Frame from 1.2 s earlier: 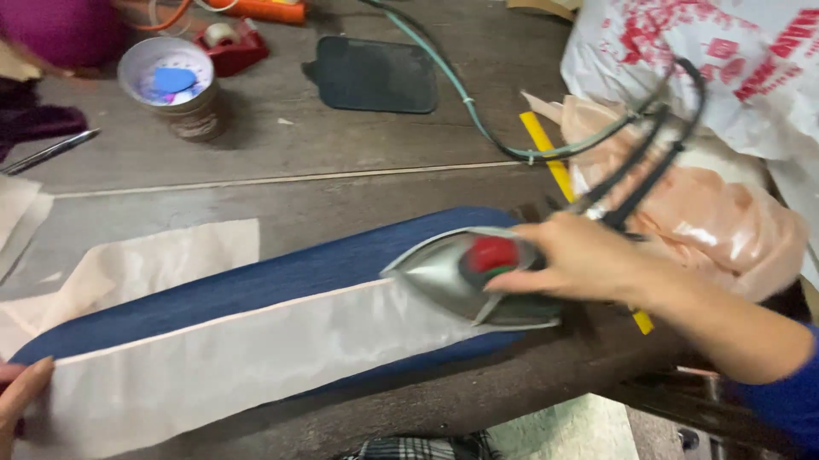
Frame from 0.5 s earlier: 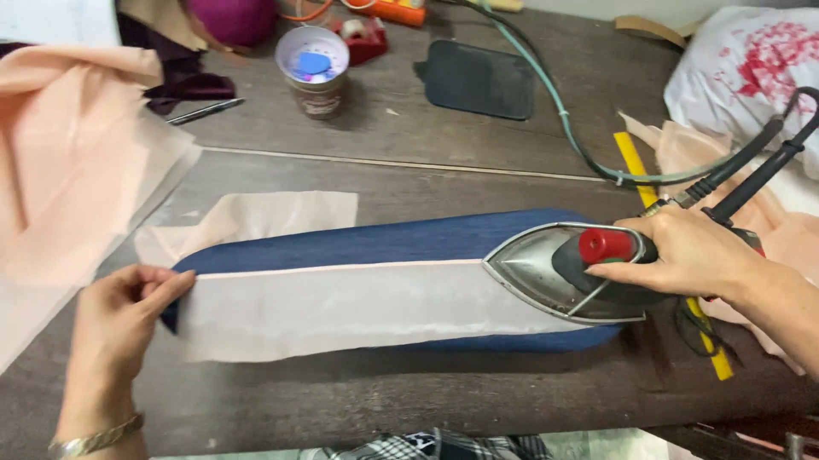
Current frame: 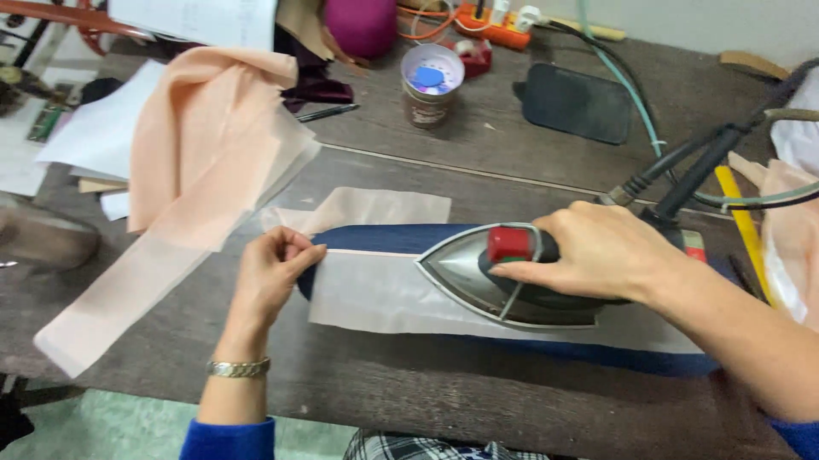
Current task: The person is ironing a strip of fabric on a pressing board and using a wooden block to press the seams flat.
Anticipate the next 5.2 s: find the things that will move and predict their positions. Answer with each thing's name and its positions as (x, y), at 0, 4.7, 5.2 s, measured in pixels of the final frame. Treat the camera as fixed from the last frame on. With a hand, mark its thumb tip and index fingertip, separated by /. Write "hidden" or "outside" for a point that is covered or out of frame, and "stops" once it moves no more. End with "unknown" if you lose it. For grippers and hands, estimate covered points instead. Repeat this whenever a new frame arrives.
steam iron with black handle: (531, 275) (647, 134) (604, 112)
right hand: (500, 273)/(542, 267) (640, 104)/(652, 113) (691, 141)/(706, 118)

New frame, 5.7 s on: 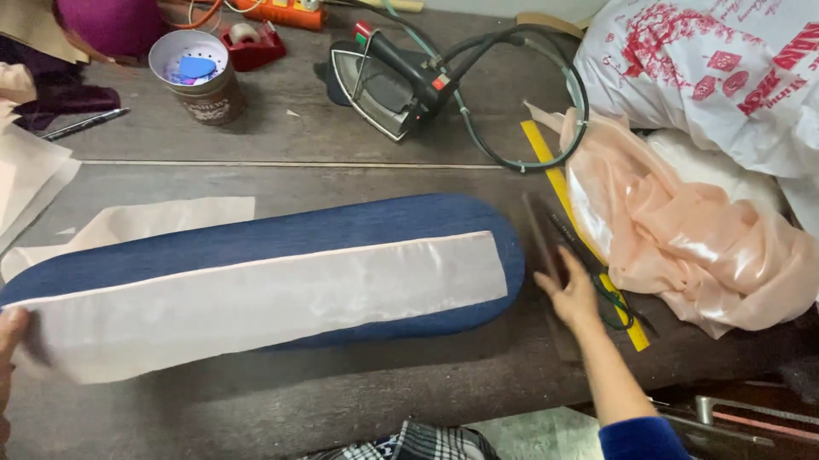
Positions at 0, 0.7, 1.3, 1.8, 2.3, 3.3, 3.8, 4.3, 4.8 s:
dark wooden block: (550, 275) (411, 243) (358, 208) (123, 282) (165, 267) (541, 255) (554, 278) stops
sheer pale fabric strip with pressed seam: (275, 300) (275, 300) (275, 300) (275, 300) (275, 300) (292, 296) (317, 263) (339, 267) (365, 304)
right hand: (538, 277)/(560, 248) (431, 267)/(407, 215) (381, 247)/(358, 185) (126, 318)/(67, 266) (184, 298)/(139, 232) (534, 268)/(553, 243) (414, 308)/(435, 223) (415, 298)/(401, 288) (395, 302)/(391, 289)

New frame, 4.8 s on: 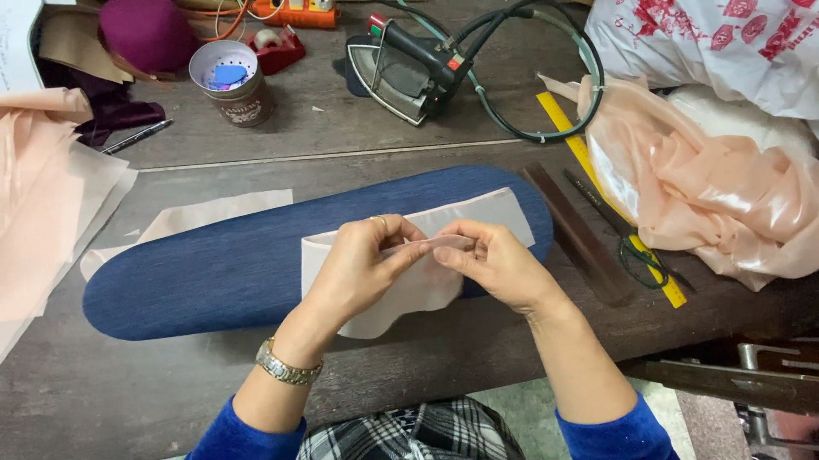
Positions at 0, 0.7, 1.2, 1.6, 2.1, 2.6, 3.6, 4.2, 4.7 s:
steam iron with black handle: (404, 70) (404, 70) (404, 70) (404, 70) (404, 70) (404, 73) (583, 221) (466, 220) (231, 247)
sheer pale fabric strip with pressed seam: (397, 275) (397, 274) (322, 281) (337, 264) (330, 268) (330, 278) stops
left hand: (429, 250)/(425, 248) (393, 256)/(390, 258) (160, 278)/(163, 292) (130, 275)/(124, 287) (142, 278)/(137, 288) (144, 267)/(144, 270) (131, 278)/(126, 283) (130, 274)/(120, 284) (105, 287)/(85, 278)
right hand: (428, 254)/(423, 245) (425, 247)/(421, 237) (507, 205)/(508, 209) (507, 195)/(509, 197) (477, 96)/(478, 87) (376, 35)/(394, 55) (573, 199)/(620, 197) (437, 206)/(475, 208) (126, 259)/(213, 234)

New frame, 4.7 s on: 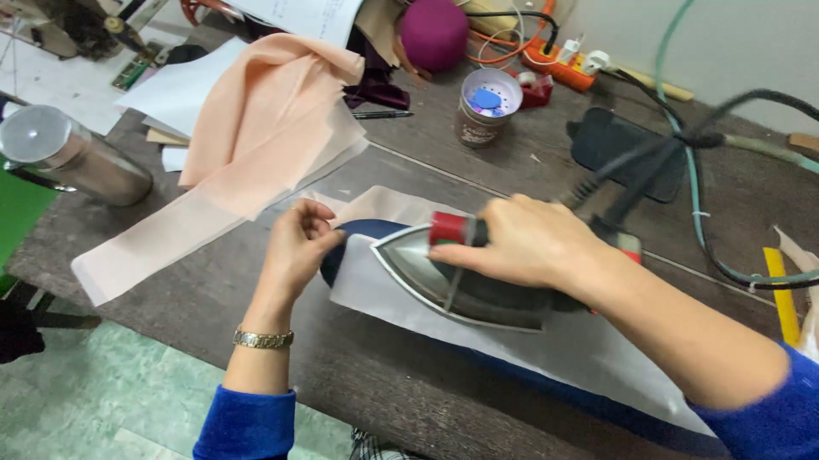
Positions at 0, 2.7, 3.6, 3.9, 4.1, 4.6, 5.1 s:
steam iron with black handle: (486, 275) (647, 160) stops
dark wooden block: (788, 349) (788, 349) (448, 262) (444, 247) (448, 227) (470, 250) (469, 263)
right hand: (436, 255)/(495, 264) (740, 416)/(779, 386) (437, 285)/(417, 234) (426, 260)/(422, 218) (437, 226)/(439, 199) (447, 274)/(448, 210) (464, 286)/(464, 228)

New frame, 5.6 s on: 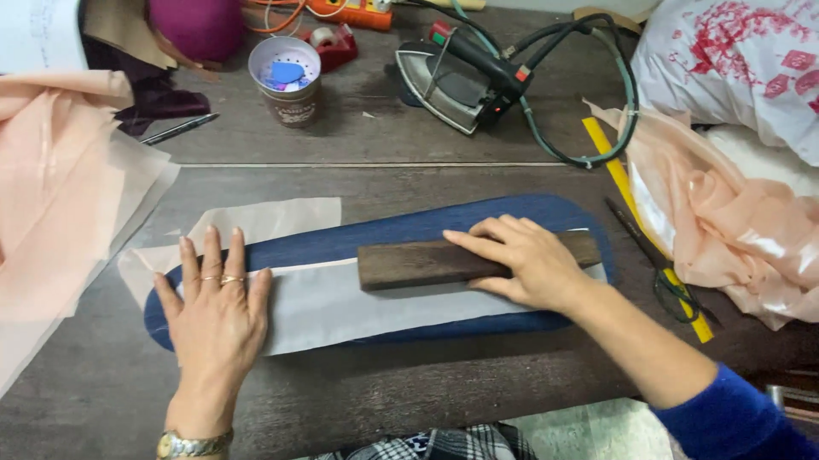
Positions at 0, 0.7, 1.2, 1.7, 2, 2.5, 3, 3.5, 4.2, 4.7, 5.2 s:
dark wooden block: (477, 258) (630, 184) (559, 236) (587, 206) (422, 228) (264, 265) (269, 249) (353, 268) (645, 244) (617, 254) (608, 243)
sheer pale fabric strip with pressed seam: (403, 307) (403, 307) (403, 307) (403, 307) (403, 307) (403, 307) (403, 307) (403, 307) (403, 307) (388, 283) (403, 284)
left hand: (268, 272)/(238, 232) (271, 269)/(236, 231) (268, 275)/(238, 233) (241, 272)/(209, 228) (14, 376)/outside outside (31, 398)/(34, 374) (178, 298)/(173, 260) (278, 273)/(249, 231) (212, 278)/(204, 260) (216, 292)/(197, 302)
right hand: (469, 286)/(448, 233) (616, 228)/(625, 152) (577, 253)/(561, 203) (596, 229)/(585, 176) (419, 259)/(398, 195) (246, 294)/(214, 247) (259, 281)/(224, 225) (342, 299)/(318, 234) (641, 253)/(662, 226) (607, 242)/(628, 222) (584, 242)/(589, 234)

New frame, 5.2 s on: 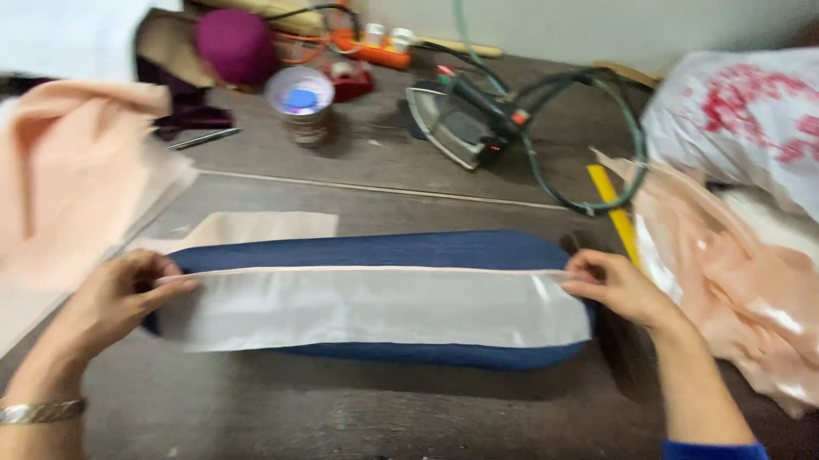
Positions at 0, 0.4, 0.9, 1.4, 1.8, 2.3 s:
sheer pale fabric strip with pressed seam: (377, 307) (246, 296) (43, 282) (49, 300) stops
creased sheer peach fabric strip: (237, 229) (237, 229) (237, 229) (237, 229) (222, 245) (229, 276)
left hand: (191, 287)/(171, 294) outside outside (148, 272)/(143, 253) (167, 251)/(169, 228) (237, 213)/(238, 209)
right hand: (562, 287)/(568, 279) (411, 197)/(411, 196) (155, 128)/(157, 133) (154, 178)/(156, 177) (159, 208)/(149, 198) (244, 249)/(251, 194)

